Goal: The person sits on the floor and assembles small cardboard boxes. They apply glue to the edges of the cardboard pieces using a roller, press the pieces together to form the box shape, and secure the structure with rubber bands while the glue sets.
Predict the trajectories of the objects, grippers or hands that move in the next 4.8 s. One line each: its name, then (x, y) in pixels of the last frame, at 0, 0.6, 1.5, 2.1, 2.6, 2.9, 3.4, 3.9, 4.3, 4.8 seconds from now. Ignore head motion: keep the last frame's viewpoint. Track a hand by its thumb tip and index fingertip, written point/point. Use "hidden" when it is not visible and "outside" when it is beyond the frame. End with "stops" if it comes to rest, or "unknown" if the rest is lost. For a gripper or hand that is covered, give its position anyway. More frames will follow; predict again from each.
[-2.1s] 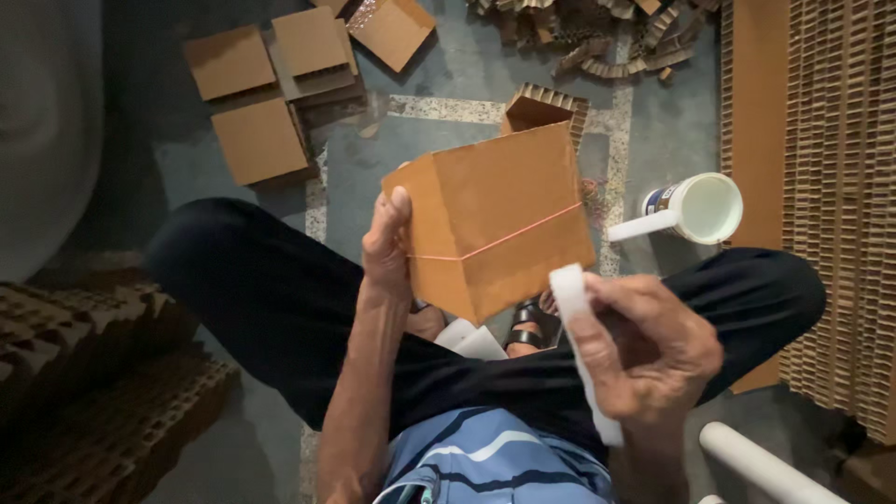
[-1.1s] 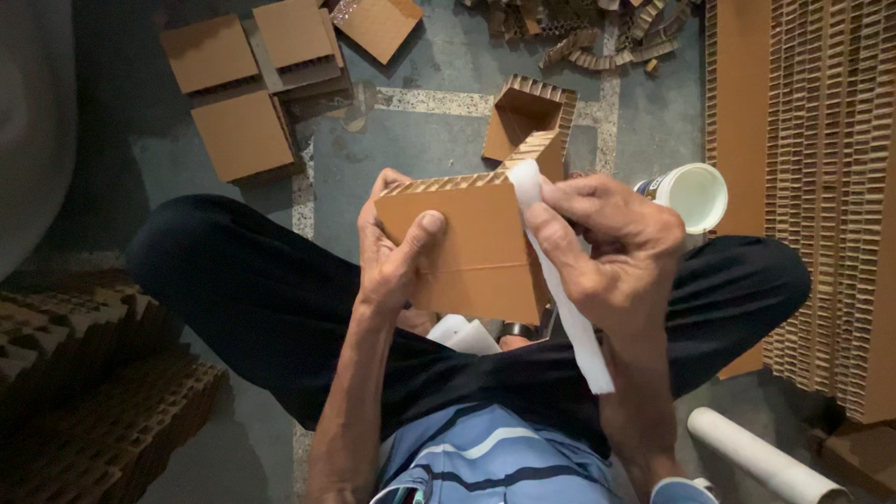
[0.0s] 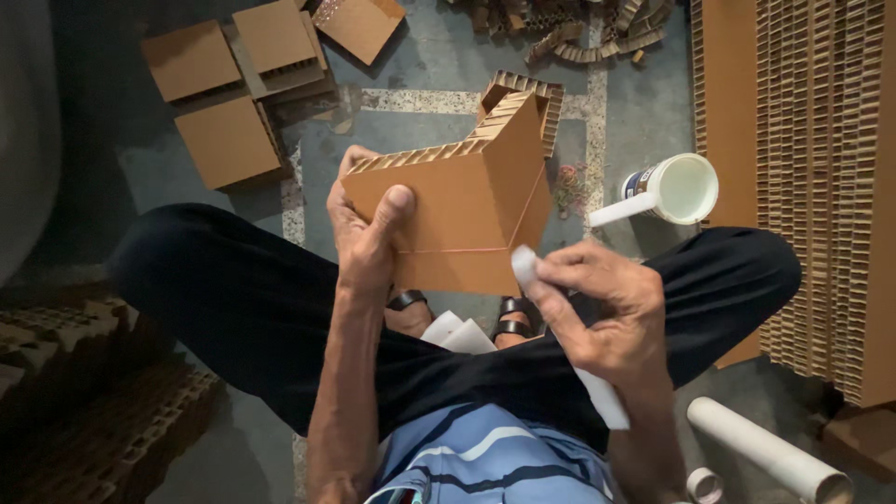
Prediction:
rubber-banded cardboard corner box: (455, 207) (429, 146) (581, 83) hidden hidden hidden hidden hidden hidden hidden
rubber-banded cardboard corner box: (521, 90) (521, 90) (521, 90) (521, 90) (459, 135) (448, 155) (479, 192) (470, 259) (463, 280) (471, 294)
white foam glue applicator strip: (571, 343) (557, 278) (658, 190) (565, 141) (521, 215) (508, 225) (564, 196) (529, 252) (530, 259) (533, 260)
left hand: (401, 191)/(393, 182) (373, 161)/(381, 141) (505, 262)/(518, 268) (457, 219)/(469, 215) (492, 158)/(474, 156) (472, 165)/(459, 172) (398, 177)/(406, 168) (437, 214)/(421, 205) (442, 223)/(427, 204) (449, 233)/(429, 211)
right hand: (536, 289)/(537, 268) (534, 250)/(542, 227) (597, 156)/(595, 176) (531, 143)/(560, 154) (484, 180)/(502, 171) (458, 204)/(476, 184) (560, 192)/(562, 167) (499, 213)/(500, 194) stops

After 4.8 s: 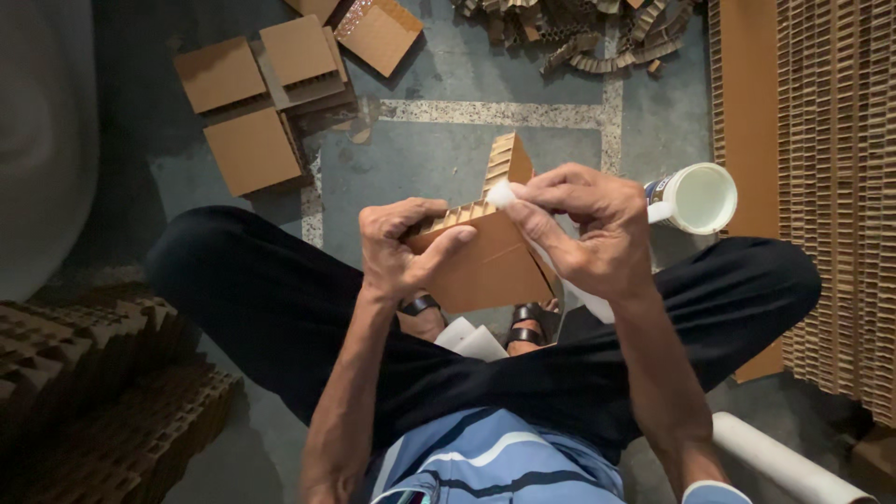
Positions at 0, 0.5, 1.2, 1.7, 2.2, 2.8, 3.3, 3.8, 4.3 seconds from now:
rubber-banded cardboard corner box: (487, 241) (477, 239) (335, 321) (387, 290) (414, 241) (437, 233) (455, 233) (465, 245) (459, 238)
white foam glue applicator strip: (549, 255) (555, 261) (515, 254) (529, 246) (530, 269) (551, 296) (550, 282) (537, 269) (557, 288)
left hand: (467, 230)/(448, 209) (457, 222)/(438, 203) (410, 235)/(393, 217) (437, 232)/(419, 214) (413, 229)/(393, 215) (389, 231)/(379, 222) (395, 235)/(388, 224) (414, 246)/(405, 234) (397, 236)/(393, 230)
right hand: (514, 208)/(510, 190) (525, 214)/(524, 193) (476, 203)/(474, 196) (504, 191)/(506, 181) (499, 247)/(497, 228) (530, 295)/(521, 273) (526, 283)/(518, 260) (514, 268)/(508, 245) (537, 291)/(529, 272)

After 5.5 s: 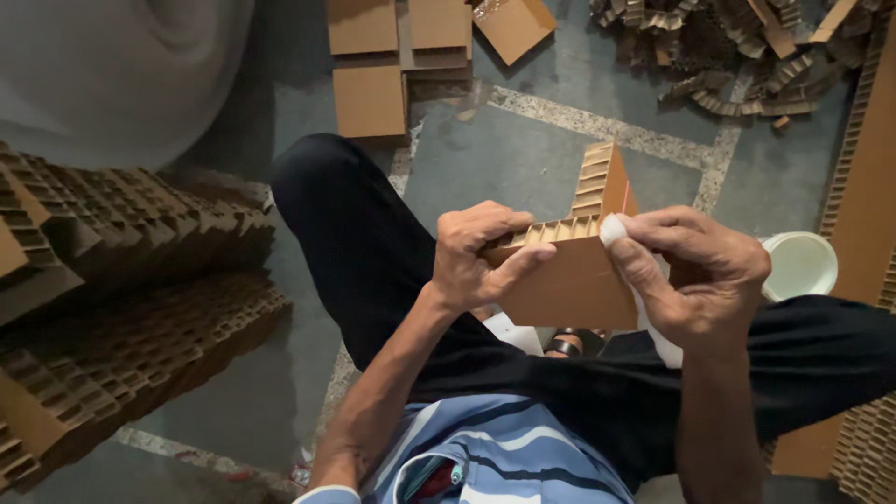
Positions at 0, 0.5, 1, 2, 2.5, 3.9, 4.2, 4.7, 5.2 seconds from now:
rubber-banded cardboard corner box: (577, 255) (572, 264) (582, 253) (587, 244) (587, 243) (605, 243) (595, 239) (567, 248) (574, 259)
white foam glue applicator strip: (641, 294) (631, 297) (656, 314) (654, 313) (656, 306) (688, 303) (665, 356) (655, 355) (648, 318)
left hand: (548, 252)/(534, 226) (559, 272)/(536, 239) (559, 265)/(535, 237) (545, 251)/(529, 230) (543, 256)/(524, 235) (549, 276)/(530, 242) (552, 266)/(525, 235) (545, 259)/(520, 234) (563, 272)/(538, 240)
right hand: (621, 244)/(628, 229) (612, 249)/(618, 231) (623, 276)/(628, 257) (633, 307)/(641, 289) (632, 300)/(639, 277) (671, 246)/(673, 237) (648, 314)/(649, 302) (632, 309)/(634, 292) (633, 264)/(643, 252)

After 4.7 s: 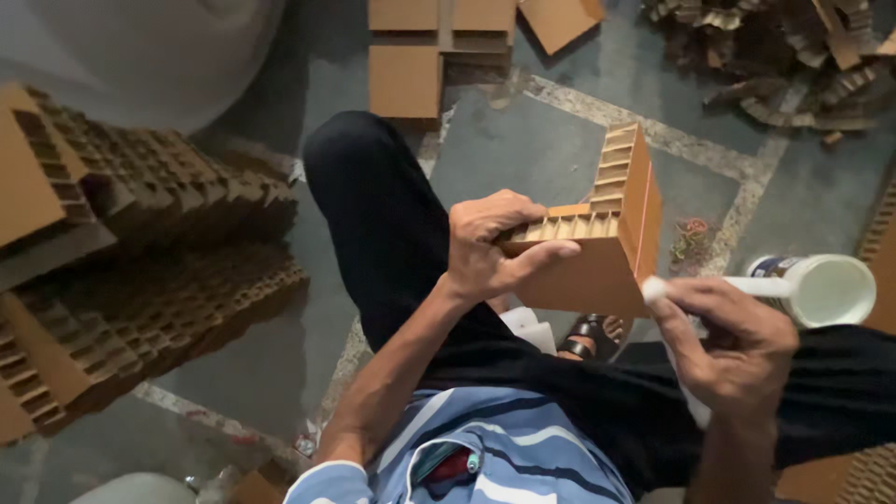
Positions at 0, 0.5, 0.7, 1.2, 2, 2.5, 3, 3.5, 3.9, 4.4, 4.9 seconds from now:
rubber-banded cardboard corner box: (595, 238) (601, 249) (604, 250) (624, 231) (643, 224) (645, 220) (639, 183) (639, 153) (625, 174) (623, 214) (612, 253)
white foam glue applicator strip: (678, 353) (674, 315) (668, 294) (694, 328) (743, 325) (706, 332) (696, 336) (661, 247) (688, 286) (702, 299) (740, 291)
left hand: (571, 247)/(547, 221) (589, 262)/(565, 228) (594, 264)/(566, 230) (599, 244)/(576, 212) (597, 233)/(581, 201) (595, 232)/(578, 206) (564, 165)/(561, 161) (584, 148)/(592, 141) (574, 165)/(576, 139) (575, 170)/(579, 160) (593, 203)/(590, 197)
right hand: (658, 305)/(661, 288) (662, 258)/(675, 247) (655, 247)/(662, 232) (671, 282)/(680, 263) (741, 282)/(752, 272) (677, 316)/(689, 293) (689, 296)/(696, 269) (628, 218)/(650, 213) (686, 239)/(723, 217) (694, 249)/(715, 230) (743, 259)/(757, 223)

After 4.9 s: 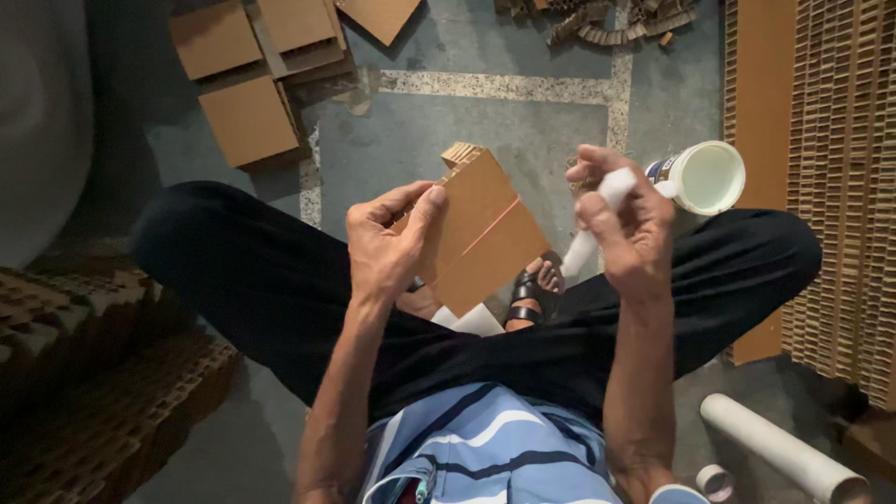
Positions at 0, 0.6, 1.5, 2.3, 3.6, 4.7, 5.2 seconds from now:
rubber-banded cardboard corner box: (479, 231) (486, 285) (486, 305) (474, 206) hidden hidden hidden
white foam glue applicator strip: (595, 224) (537, 239) (531, 241) (609, 277) (540, 181) (512, 163) (510, 171)
left hand: (439, 192)/(439, 185) (453, 232)/(462, 231) (466, 257)/(469, 254) (419, 183)/(429, 179) (365, 36)/(343, 46) unknown
right hand: (586, 195)/(585, 156) (533, 236)/(536, 224) (524, 229)/(528, 223) (611, 235)/(611, 209) (567, 132)/(569, 123) (492, 155)/(497, 149) (492, 166)/(497, 158)

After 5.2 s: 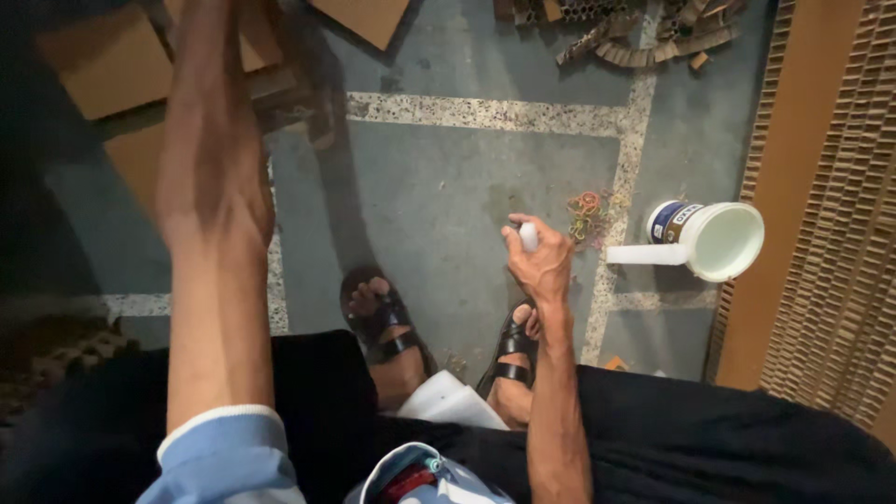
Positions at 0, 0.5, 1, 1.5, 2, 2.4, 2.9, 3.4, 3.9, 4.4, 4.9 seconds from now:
white foam glue applicator strip: (528, 237) (522, 277) (552, 269) (528, 262) (517, 267) (539, 249) (500, 217) stops
honeycomb cardboard square: hidden (436, 54) (419, 118) (419, 118) (419, 118) (419, 118) (419, 118) (422, 125) (423, 154) (445, 176) (448, 173)
honeycomb cardboard square: hidden hidden (440, 193) (441, 199) (439, 197) (435, 198) (433, 198) (433, 217) stops
honeycomb cardboard square: hidden hidden (516, 189) (493, 193) (480, 186) (476, 184) (470, 173) (467, 172) (469, 172) stops
right hand: (507, 229)/(513, 217) (557, 209)/(522, 205) (525, 223)/(543, 222) (495, 229)/(519, 220) (487, 227)/(506, 217) (465, 220)/(495, 214) (464, 190)/(479, 189) (461, 190)/(476, 189) (466, 194)/(478, 189) (467, 199)/(476, 189) (464, 187)/(478, 187)

